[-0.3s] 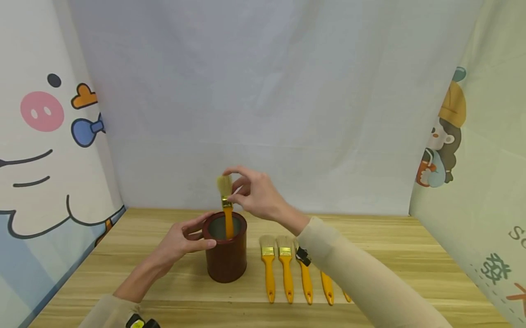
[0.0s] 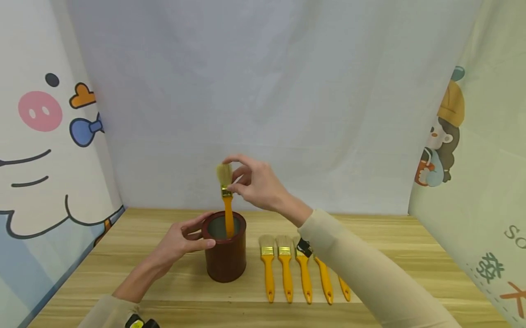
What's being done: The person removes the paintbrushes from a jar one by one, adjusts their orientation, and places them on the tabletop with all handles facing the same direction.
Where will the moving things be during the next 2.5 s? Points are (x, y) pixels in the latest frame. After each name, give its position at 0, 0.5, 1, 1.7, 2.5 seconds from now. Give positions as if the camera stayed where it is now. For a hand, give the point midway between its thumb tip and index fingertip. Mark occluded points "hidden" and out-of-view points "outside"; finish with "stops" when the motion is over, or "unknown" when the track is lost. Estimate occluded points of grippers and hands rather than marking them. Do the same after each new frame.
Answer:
paintbrush with yellow handle: (228, 201) (238, 186) (259, 205) (291, 236) (348, 254)
right hand: (225, 175) (235, 160) (256, 178) (287, 207) (339, 221)

